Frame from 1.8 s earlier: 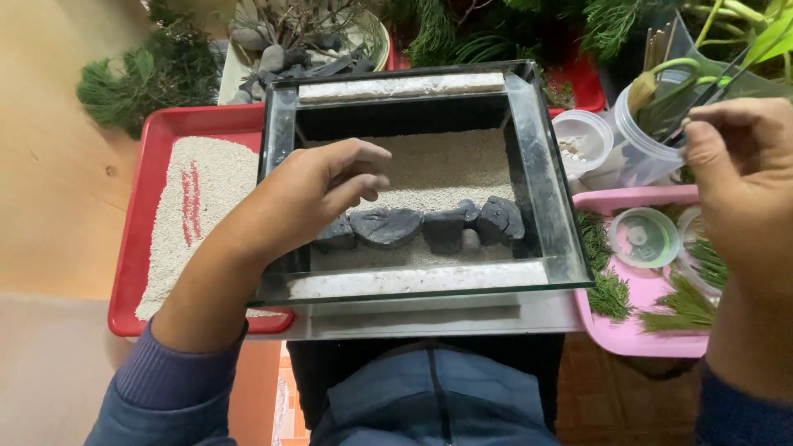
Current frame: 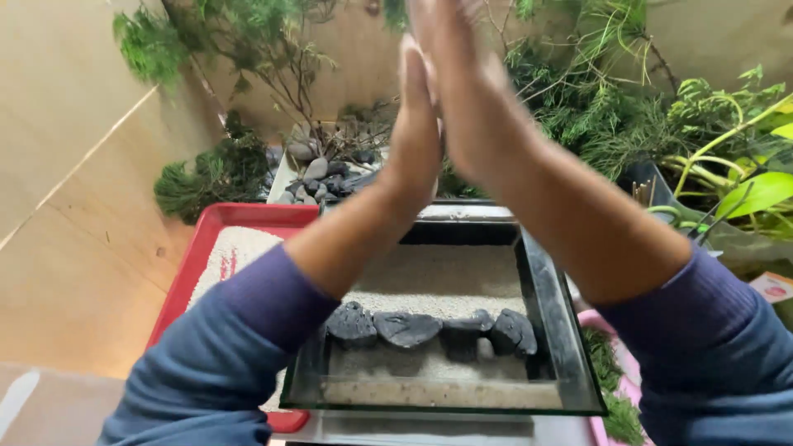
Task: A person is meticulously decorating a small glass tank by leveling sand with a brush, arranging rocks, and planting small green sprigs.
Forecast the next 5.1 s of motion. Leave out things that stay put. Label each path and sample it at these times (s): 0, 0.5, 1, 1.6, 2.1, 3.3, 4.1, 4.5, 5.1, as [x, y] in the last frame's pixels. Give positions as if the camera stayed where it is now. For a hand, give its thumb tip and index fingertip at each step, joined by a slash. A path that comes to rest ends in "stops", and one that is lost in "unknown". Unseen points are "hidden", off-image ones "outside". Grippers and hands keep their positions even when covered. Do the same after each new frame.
left hand: [399, 53]/[425, 46] [448, 119]/[437, 62] [151, 15]/[222, 48] [278, 309]/[284, 270] [247, 346]/[267, 303] [264, 353]/[298, 313] [238, 379]/[296, 317] [244, 346]/[282, 303] [271, 342]/[309, 301]

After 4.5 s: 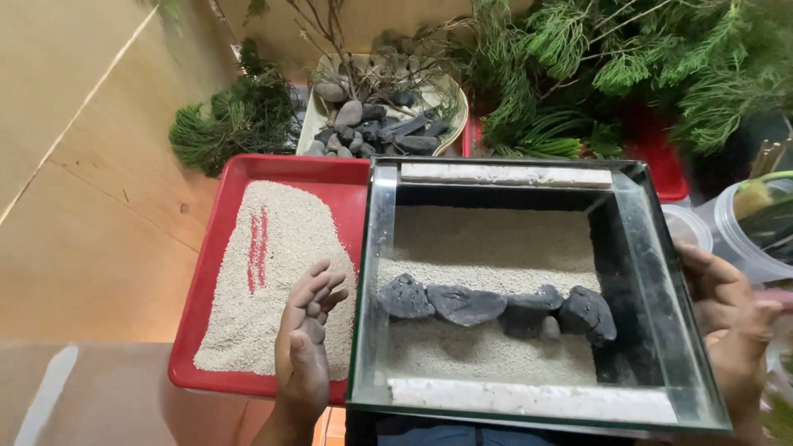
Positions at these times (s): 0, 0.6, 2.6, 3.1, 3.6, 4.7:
glass tank with sand and rocks: [523, 287] [522, 281] [524, 274] [523, 284] [515, 299] [502, 276]
left hand: [294, 334]/[328, 277] [325, 330]/[357, 275] unknown
right hand: [775, 298]/[680, 251] [778, 320]/[685, 265] [682, 418]/[654, 329] [691, 413]/[670, 335] [693, 418]/[666, 348] [690, 407]/[673, 323]

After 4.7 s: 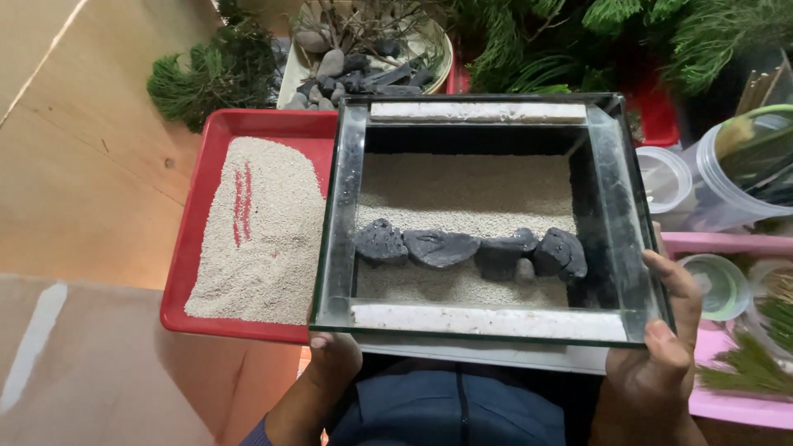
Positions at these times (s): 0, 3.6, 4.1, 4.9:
glass tank with sand and rocks: [483, 221] [481, 233] [484, 230] [455, 223]
right hand: [655, 332]/[648, 256] [668, 344]/[651, 280] [664, 347]/[652, 284] [629, 360]/[609, 353]

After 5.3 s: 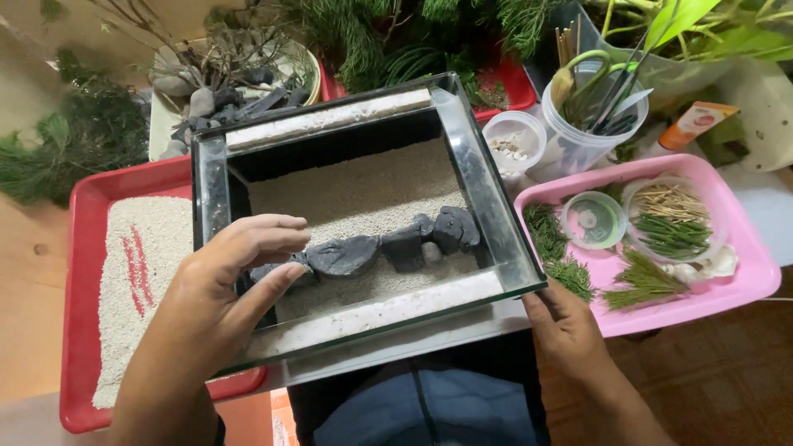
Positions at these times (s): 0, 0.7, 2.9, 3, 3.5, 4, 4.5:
left hand: [299, 272]/[308, 247] [135, 312]/[192, 285] [299, 320]/[301, 283] [298, 320]/[300, 285] [303, 326]/[304, 288] [295, 323]/[297, 285] [299, 318]/[298, 284]
right hand: [528, 297]/[512, 287] [475, 301]/[460, 253] [775, 230]/[759, 208] [772, 228]/[758, 207] [728, 225]/[720, 209] [667, 256]/[663, 244] [665, 303]/[677, 281]

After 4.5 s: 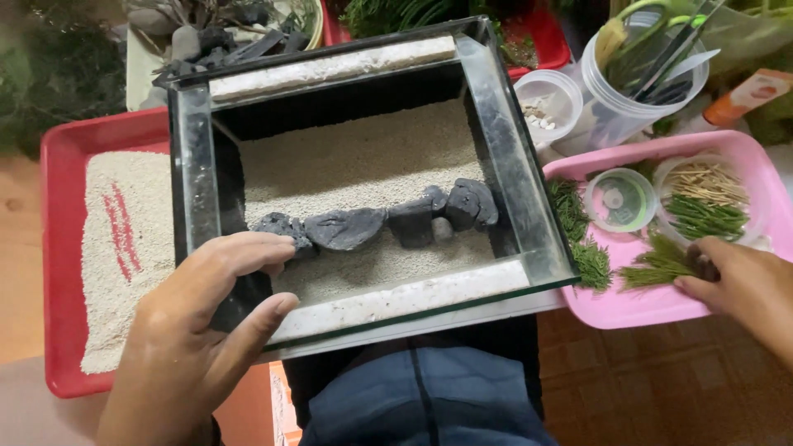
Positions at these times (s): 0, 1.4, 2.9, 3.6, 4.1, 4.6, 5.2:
bunch of long green needle sprigs: [660, 264] [691, 217] [645, 215] [359, 158] [249, 143] [254, 121] [320, 132]
small green needle tuft: hidden hidden [688, 221] [485, 171] [694, 178] hidden hidden
left hand: [289, 299]/[288, 258] [291, 303]/[293, 258] [292, 299]/[295, 257] [406, 188]/[421, 148] [300, 155]/[307, 145] [306, 140]/[298, 138] [361, 193]/[316, 146]
right hand: [679, 286]/[695, 263] [672, 232]/[698, 190] [670, 242]/[678, 232] [467, 217]/[465, 182] [667, 187]/[661, 174] [621, 180]/[618, 143] [359, 187]/[364, 172]

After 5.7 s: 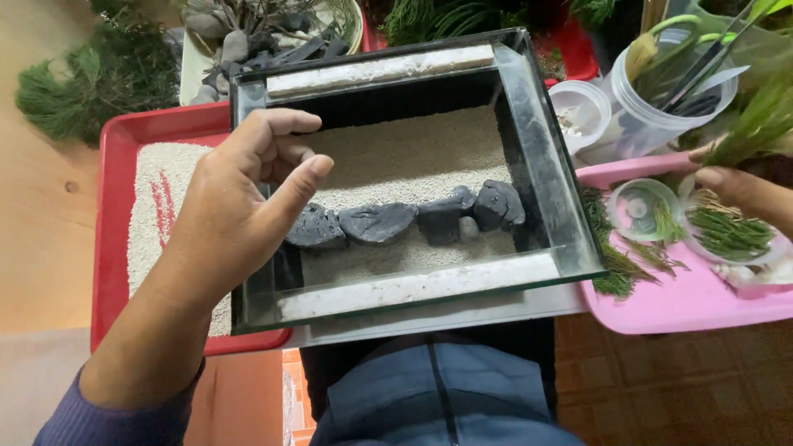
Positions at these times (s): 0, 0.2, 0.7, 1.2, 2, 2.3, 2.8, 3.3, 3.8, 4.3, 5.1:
bunch of long green needle sprigs: [756, 128] [722, 124] [348, 117] [305, 119] [537, 218] [609, 249] [598, 258] stops
bunch of flat green leaves: hidden hidden hidden hidden hidden hidden [460, 49] [460, 49] [454, 52] [462, 41] [484, 22]
left hand: [324, 165]/[318, 128] [270, 88]/[266, 66] [291, 31]/[275, 18] [250, 57]/[266, 46] [252, 62]/[268, 51] [258, 63]/[263, 46] [273, 77]/[269, 57] [261, 68]/[268, 54] [259, 82]/[266, 66] [253, 82]/[261, 68] [255, 73]/[266, 64]
right hand: [691, 180]/[680, 195] [698, 159]/[676, 157] [338, 146]/[325, 146] [309, 142]/[295, 134] [729, 79]/[732, 89] [619, 271]/[636, 269] [593, 35]/[595, 32] outside [468, 37]/[477, 34] [493, 21]/[493, 21] [493, 4]/outside

